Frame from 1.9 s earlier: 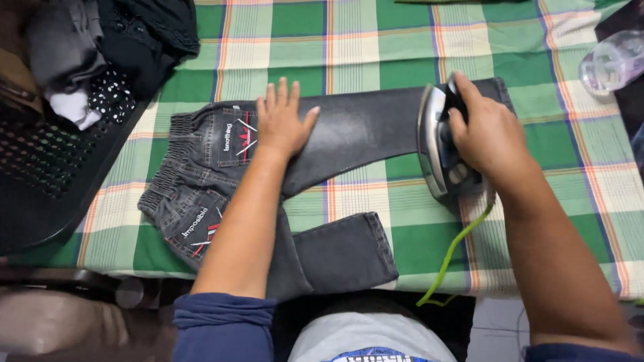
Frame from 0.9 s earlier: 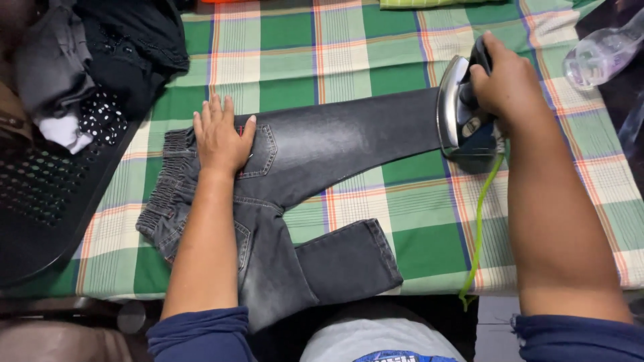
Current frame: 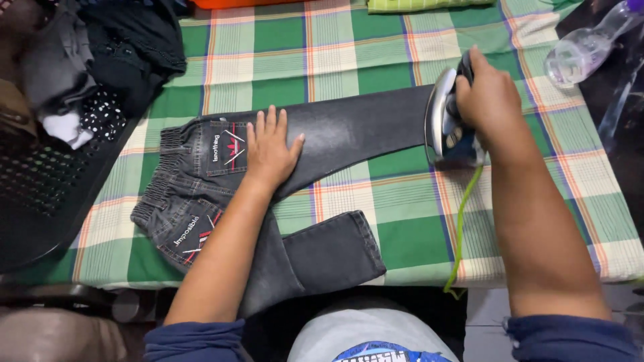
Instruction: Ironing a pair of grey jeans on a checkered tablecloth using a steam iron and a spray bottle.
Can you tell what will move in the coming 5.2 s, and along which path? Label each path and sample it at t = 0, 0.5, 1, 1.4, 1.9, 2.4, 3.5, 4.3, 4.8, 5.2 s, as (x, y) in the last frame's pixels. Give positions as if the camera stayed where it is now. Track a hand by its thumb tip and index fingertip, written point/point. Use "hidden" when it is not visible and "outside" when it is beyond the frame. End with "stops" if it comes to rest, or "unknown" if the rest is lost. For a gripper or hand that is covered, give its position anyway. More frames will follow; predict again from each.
steam iron with green cord: (455, 119) (454, 115) (458, 126) (448, 96) (470, 153) (461, 150) (349, 144) (265, 128) (251, 128) (252, 127)
left hand: (302, 136)/(283, 111) (302, 136)/(282, 110) (301, 135)/(281, 110) (302, 136)/(280, 110) (303, 135)/(279, 109) (297, 134)/(267, 111) (276, 134)/(257, 114) (200, 133)/(194, 119) (200, 122)/(194, 126) (201, 123)/(193, 126)
right hand: (462, 76)/(475, 47) (457, 71)/(468, 39) (463, 92)/(473, 59) (453, 67)/(460, 27) (474, 126)/(484, 85) (460, 129)/(480, 73) (342, 120)/(332, 102) (250, 113)/(236, 100) (241, 103)/(228, 92) (242, 100)/(235, 94)

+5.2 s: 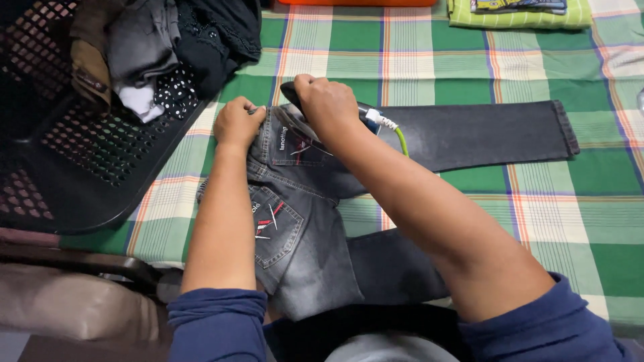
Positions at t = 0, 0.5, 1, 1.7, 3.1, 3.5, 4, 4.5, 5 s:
steam iron with green cord: (322, 121) (323, 121) (321, 122) (329, 147) (349, 164) (332, 162) (328, 157) (328, 150) (329, 141)
left hand: (264, 111)/(255, 113) (265, 108)/(255, 112) (264, 108)/(255, 111) (264, 106)/(254, 110) (245, 122)/(205, 113) (232, 136)/(223, 143) (222, 137)/(224, 141) (225, 139)/(222, 141) (272, 155)/(268, 140)
right hand: (317, 92)/(312, 85) (316, 93)/(310, 87) (311, 98)/(304, 92) (319, 138)/(305, 120) (344, 149)/(335, 139) (322, 144)/(309, 129) (321, 147)/(307, 131) (313, 132)/(307, 123) (317, 114)/(315, 113)

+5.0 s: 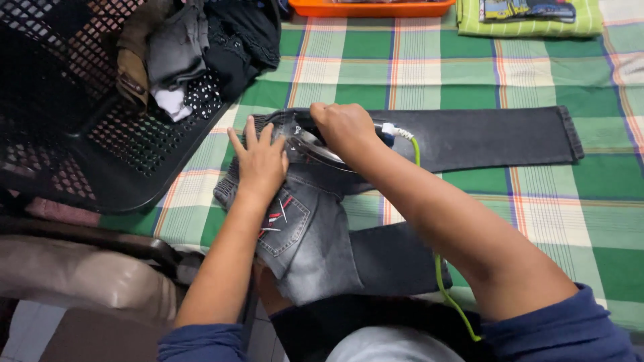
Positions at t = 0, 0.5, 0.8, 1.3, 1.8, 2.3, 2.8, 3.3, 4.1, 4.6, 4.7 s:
steam iron with green cord: (337, 143) (330, 127) (337, 122) (346, 120) (337, 123) (340, 138) (344, 141) (339, 140) (339, 113) stops
left hand: (284, 154)/(282, 141) (284, 144)/(283, 133) (288, 143)/(284, 127) (282, 133)/(286, 114) (278, 129)/(284, 111) (273, 129)/(283, 112) stops
right hand: (327, 118)/(325, 117) (325, 101)/(323, 101) (331, 95)/(330, 93) (334, 97)/(331, 94) (326, 97)/(323, 99) (330, 131)/(318, 114) (335, 137)/(324, 122) (327, 126)/(319, 120) (327, 92)/(325, 90) stops

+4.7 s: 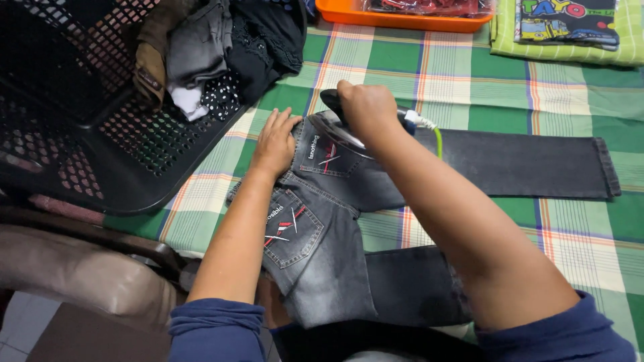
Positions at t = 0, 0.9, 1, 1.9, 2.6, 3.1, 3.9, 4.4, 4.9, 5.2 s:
steam iron with green cord: (362, 125) (356, 137) (353, 138) (356, 139) (360, 128) (354, 153) (353, 160) (355, 172) (386, 190) (387, 194)
left hand: (288, 136)/(301, 120) (288, 136)/(302, 119) (288, 135)/(302, 119) (288, 136)/(302, 119) (288, 136)/(301, 119) (289, 135)/(302, 119) (290, 134)/(302, 118) (289, 134)/(302, 117) (290, 132)/(303, 118) (312, 139)/(301, 117)
right hand: (351, 102)/(347, 97) (346, 117)/(341, 112) (343, 117)/(338, 112) (344, 118)/(342, 115) (349, 101)/(347, 100) (345, 130)/(342, 125) (347, 136)/(342, 129) (345, 147)/(341, 145) (381, 171)/(372, 165) (382, 174)/(373, 169)

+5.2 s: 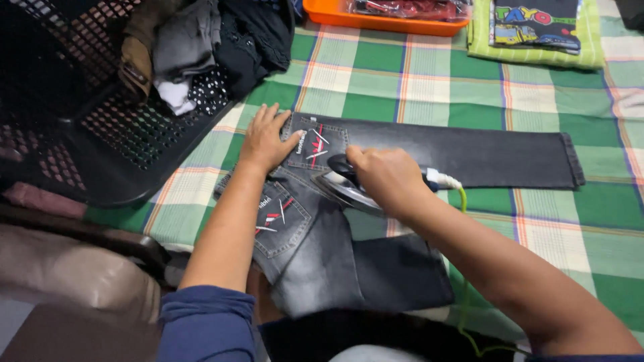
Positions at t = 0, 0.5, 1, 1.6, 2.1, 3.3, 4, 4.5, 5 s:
steam iron with green cord: (372, 186) (384, 191) (386, 162) (365, 129) (380, 153) (365, 148) (354, 155) (354, 147) (372, 126)
left hand: (300, 136)/(288, 114) (320, 136)/(320, 118) (313, 139)/(306, 115) (313, 142)/(305, 115) (313, 136)/(304, 113) (301, 134)/(304, 116) (287, 99)/(302, 112) (288, 100)/(301, 110) (295, 112)/(301, 109)
right hand: (368, 167)/(359, 162) (381, 166)/(376, 159) (383, 137)/(382, 131) (355, 99)/(353, 101) (382, 125)/(380, 121) (355, 135)/(349, 124) (344, 147)/(334, 132) (342, 127)/(339, 124) (365, 100)/(363, 102)

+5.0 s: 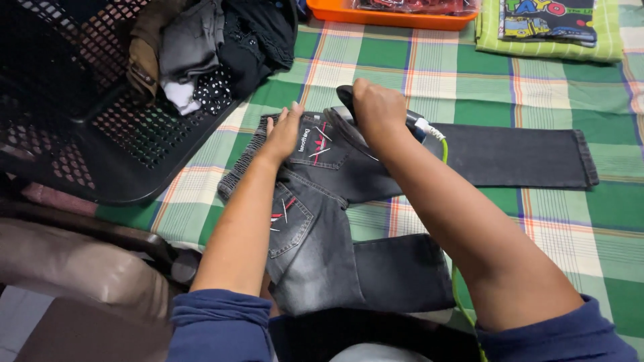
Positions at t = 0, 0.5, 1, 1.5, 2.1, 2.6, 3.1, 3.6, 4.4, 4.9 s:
steam iron with green cord: (374, 124) (387, 139) (373, 165) (347, 168) (404, 204) (400, 194) (383, 154) (378, 143) (393, 200) (359, 157)
left hand: (296, 111)/(304, 108) (314, 132)/(312, 112) (319, 134)/(313, 111) (321, 133)/(313, 111) (319, 133)/(312, 111) (328, 139)/(325, 117) (326, 141)/(318, 115) (314, 135)/(317, 115) (323, 136)/(318, 112) (317, 137)/(315, 112)
right hand: (367, 98)/(365, 100) (377, 124)/(373, 109) (360, 157)/(352, 141) (339, 148)/(335, 142) (403, 192)/(395, 180) (401, 174)/(395, 168) (385, 128)/(383, 120) (370, 128)/(365, 116) (386, 193)/(379, 159) (339, 129)/(336, 102)

